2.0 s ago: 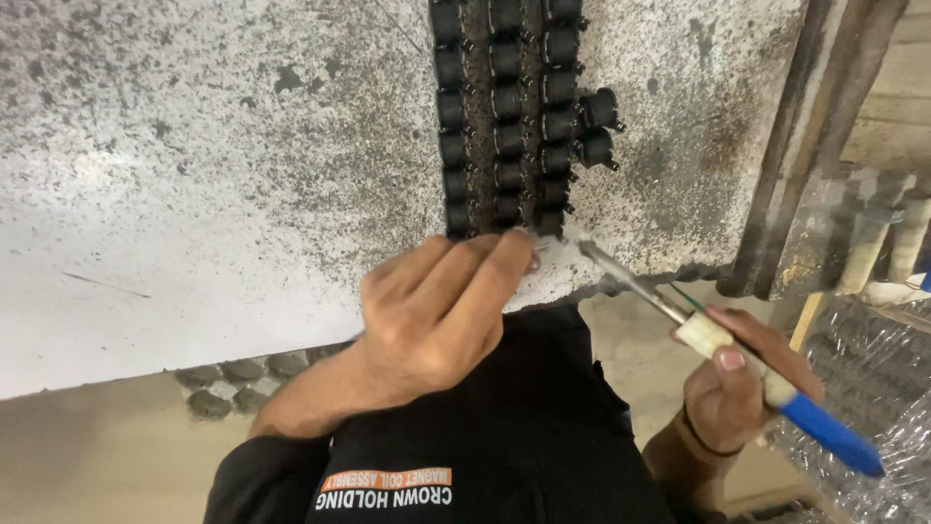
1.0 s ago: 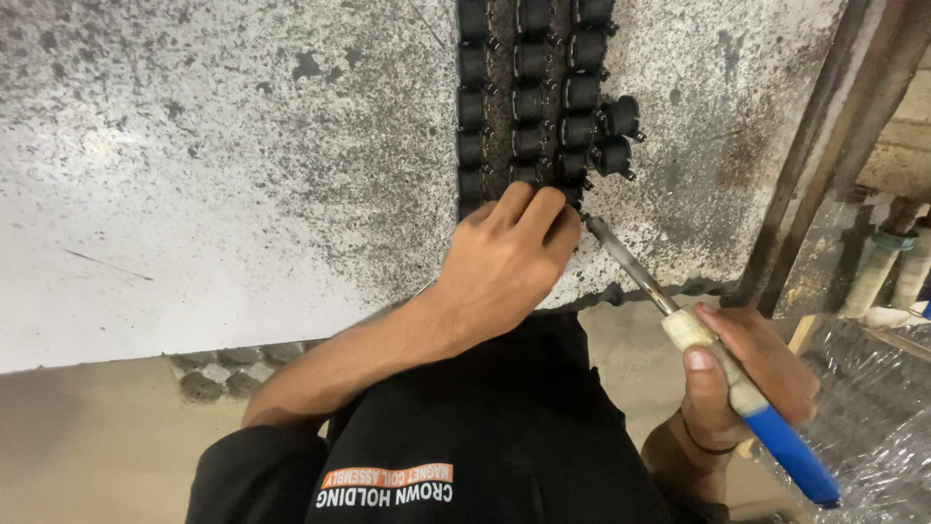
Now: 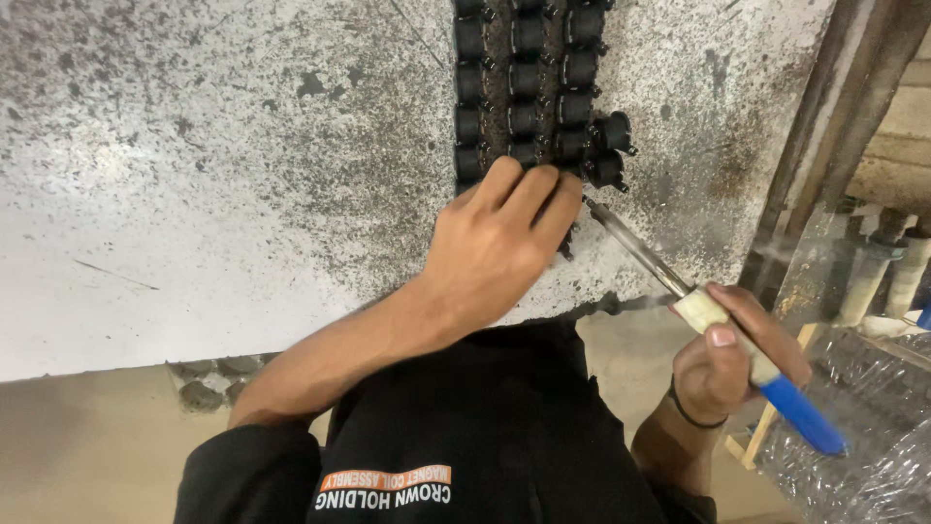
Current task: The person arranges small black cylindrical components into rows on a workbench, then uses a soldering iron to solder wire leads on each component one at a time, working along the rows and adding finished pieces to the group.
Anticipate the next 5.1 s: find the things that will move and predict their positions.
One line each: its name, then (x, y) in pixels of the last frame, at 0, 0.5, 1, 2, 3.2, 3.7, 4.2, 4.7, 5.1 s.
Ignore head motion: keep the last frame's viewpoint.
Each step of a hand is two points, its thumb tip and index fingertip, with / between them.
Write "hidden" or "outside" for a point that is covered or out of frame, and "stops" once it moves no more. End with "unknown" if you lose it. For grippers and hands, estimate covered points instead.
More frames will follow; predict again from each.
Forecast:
soldering iron with blue and cream handle: (708, 319) (707, 325) (731, 316) (750, 282) (739, 225) (714, 241) (751, 199) (735, 201) (745, 187)
thin solder wire: hidden hidden hidden hidden outside (392, 316) outside (382, 317) (377, 314)
left hand: (549, 218)/(573, 173) (548, 222)/(553, 202) (552, 233)/(568, 198) (545, 213)/(575, 179) (561, 43)/(599, 6) (564, 135)/(572, 112) outside (563, 94)/(572, 71) (569, 96)/(580, 71)
right hand: (728, 331)/(751, 305) (709, 324)/(719, 287) (734, 310)/(743, 277) (755, 270)/(771, 240) (757, 231)/(769, 203) (708, 231)/(730, 197) (764, 208)/(765, 164) (721, 193)/(753, 157) (716, 175)/(753, 137)

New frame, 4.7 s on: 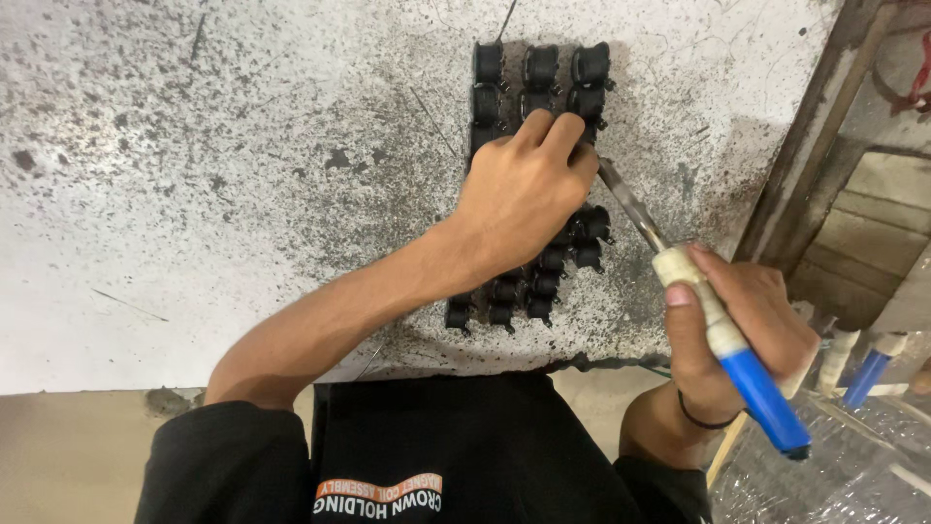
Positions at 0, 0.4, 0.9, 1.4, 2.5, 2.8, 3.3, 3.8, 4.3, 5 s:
soldering iron with blue and cream handle: (692, 294) (700, 288) (729, 256) (728, 243) (752, 200) (746, 197) (716, 204) (708, 193) (739, 202) (690, 232)
thin solder wire: (372, 357) (372, 361) (371, 370) (373, 348) (382, 342) (384, 347) (358, 351) (367, 350) (369, 345) (373, 338)
left hand: (557, 174)/(566, 157) (562, 176)/(573, 157) (565, 128)/(599, 128) (566, 136)/(577, 120) (572, 92)/(578, 85) (581, 99)/(590, 88) (493, 67)/(523, 40) (546, 101)/(554, 83) (525, 84)/(544, 58) (539, 132)/(546, 115)
right hand: (682, 286)/(710, 259) (678, 274)/(710, 246) (739, 258)/(752, 231) (731, 239)/(767, 220) (753, 196)/(801, 185) (735, 190)/(758, 158) (728, 202)/(737, 167) (705, 183)/(715, 152) (731, 195)/(745, 158) (681, 226)/(700, 200)

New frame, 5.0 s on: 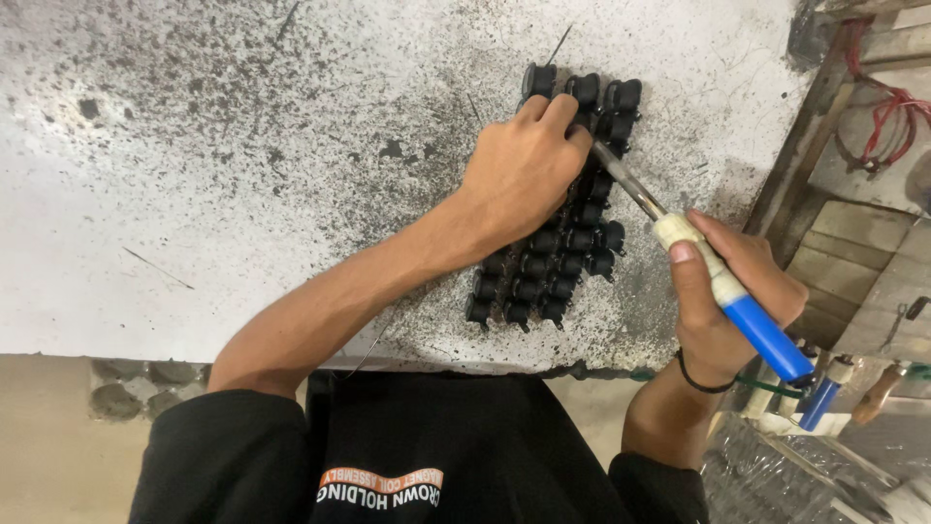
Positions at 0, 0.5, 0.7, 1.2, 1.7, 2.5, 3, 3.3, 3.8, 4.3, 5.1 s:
soldering iron with blue and cream handle: (691, 250) (685, 250) (688, 248) (697, 245) (676, 287) (671, 286) (669, 306) (663, 310) (675, 317) (646, 337) (641, 363)
thin solder wire: (381, 333) (384, 327) (387, 324) (366, 353) hidden hidden hidden hidden (561, 181) hidden hidden
left hand: (559, 154)/(566, 140) (568, 155)/(569, 146) (570, 154)/(570, 146) (564, 144)/(580, 124) (544, 186)/(555, 168) (555, 187)/(569, 167) (513, 201)/(537, 177) (534, 219)/(550, 199) (540, 202)/(550, 181) (529, 239)/(541, 222) (513, 258)/(535, 233)
right hand: (684, 245)/(701, 223) (679, 241)/(697, 222) (678, 239)/(696, 221) (690, 241)/(711, 220) (683, 290)/(698, 267) (651, 263)/(673, 246) (678, 306)/(686, 279) (669, 309)/(691, 289) (668, 311)/(684, 286) (650, 342)/(667, 316) (648, 368)/(661, 341)

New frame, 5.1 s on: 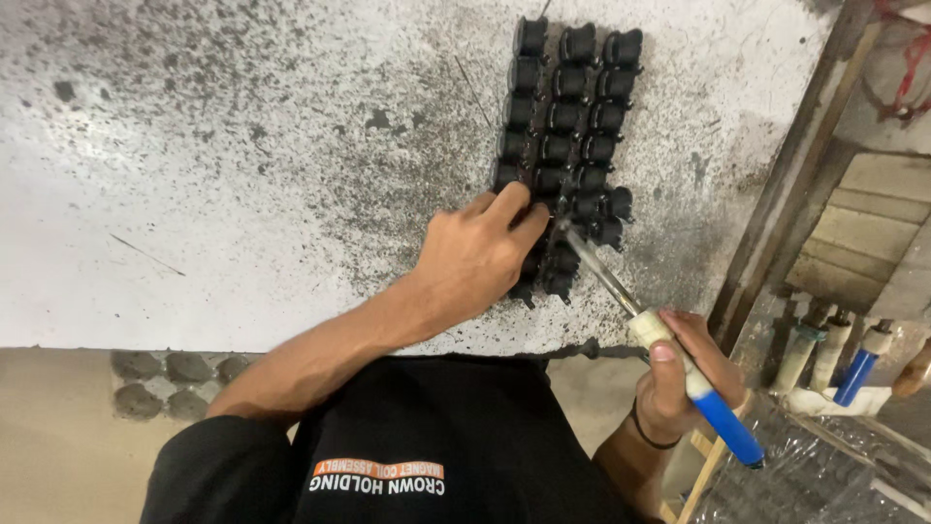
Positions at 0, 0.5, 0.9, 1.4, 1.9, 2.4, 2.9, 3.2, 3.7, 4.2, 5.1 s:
soldering iron with blue and cream handle: (656, 339) (650, 348) (636, 351) (671, 299) (657, 311) (665, 338) (647, 360) (627, 377) (637, 380) (624, 394) (621, 418)
thin solder wire: hidden hidden hidden hidden hidden (540, 208) hidden hidden hidden hidden (375, 340)
left hand: (516, 234)/(537, 206) (530, 244)/(542, 223) (527, 248)/(549, 221) (524, 207)/(546, 180) (535, 210)/(545, 195) (506, 221)/(522, 200) (517, 258)/(533, 244) (524, 266)/(539, 250) (491, 290)/(514, 255) (518, 295)/(531, 275) (492, 313)/(512, 294)
right hand: (664, 344)/(677, 315) (639, 340)/(660, 313) (621, 337)/(642, 311) (681, 305)/(694, 283) (644, 307)/(663, 280) (686, 347)/(703, 320) (648, 361)/(661, 332) (609, 359)/(629, 336) (649, 384)/(662, 355) (615, 391)/(635, 365) (621, 425)/(634, 395)

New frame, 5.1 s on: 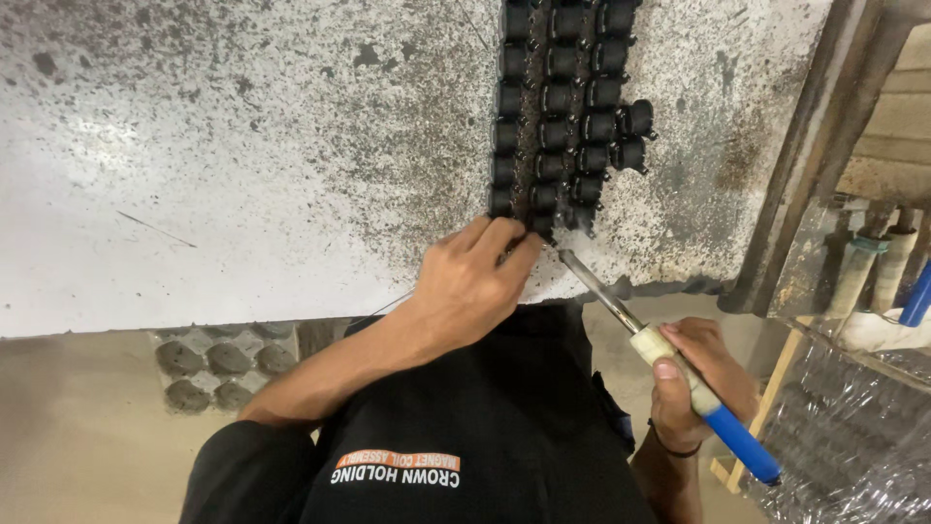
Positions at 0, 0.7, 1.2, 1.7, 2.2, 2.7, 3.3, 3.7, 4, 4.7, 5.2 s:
soldering iron with blue and cream handle: (662, 357) (652, 357) (631, 359) (628, 363) (629, 361) (645, 328) (634, 336) (626, 338) (659, 296) (617, 314) (668, 262)
thin solder wire: (396, 301) hidden hidden (482, 257) (424, 278) (364, 300) (371, 297) (368, 297) hidden hidden hidden
left hand: (514, 262)/(532, 239) (541, 264)/(553, 239) (476, 270)/(490, 246) (493, 272)/(507, 251) (494, 266)/(507, 238) (489, 248)/(503, 217) (506, 244)/(515, 219) (517, 229)/(516, 216) (476, 220)/(496, 171) (520, 214)/(523, 189) (500, 175)/(519, 137)
right hand: (662, 363)/(673, 332) (634, 349)/(655, 330) (629, 368)/(640, 331) (625, 363)/(637, 335) (626, 357)/(641, 334) (648, 336)/(663, 304) (622, 321)/(639, 296) (614, 327)/(636, 307) (664, 303)/(684, 279) (599, 299)/(620, 280) (671, 269)/(692, 243)

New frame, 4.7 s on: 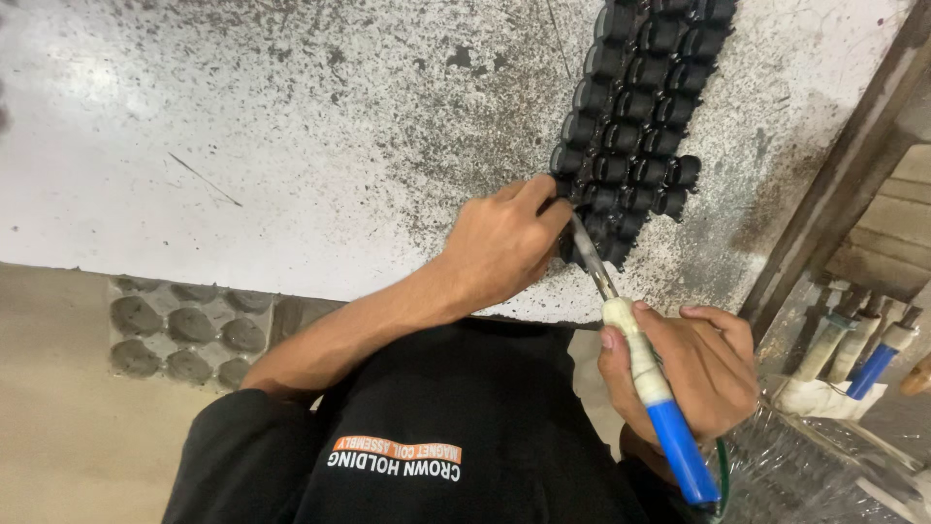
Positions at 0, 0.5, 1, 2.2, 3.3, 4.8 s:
soldering iron with blue and cream handle: (634, 346) (680, 307) (658, 315) (674, 307) (697, 268) (715, 233)
left hand: (549, 235)/(559, 213) (546, 196)/(574, 165) (557, 210)/(562, 190) (548, 205)/(561, 189) (557, 170)/(570, 156) (568, 130)/(586, 116)
right hand: (619, 330)/(642, 315) (682, 313)/(704, 293) (639, 290)/(664, 278) (655, 293)/(681, 269) (691, 264)/(709, 246) (722, 233)/(745, 215)

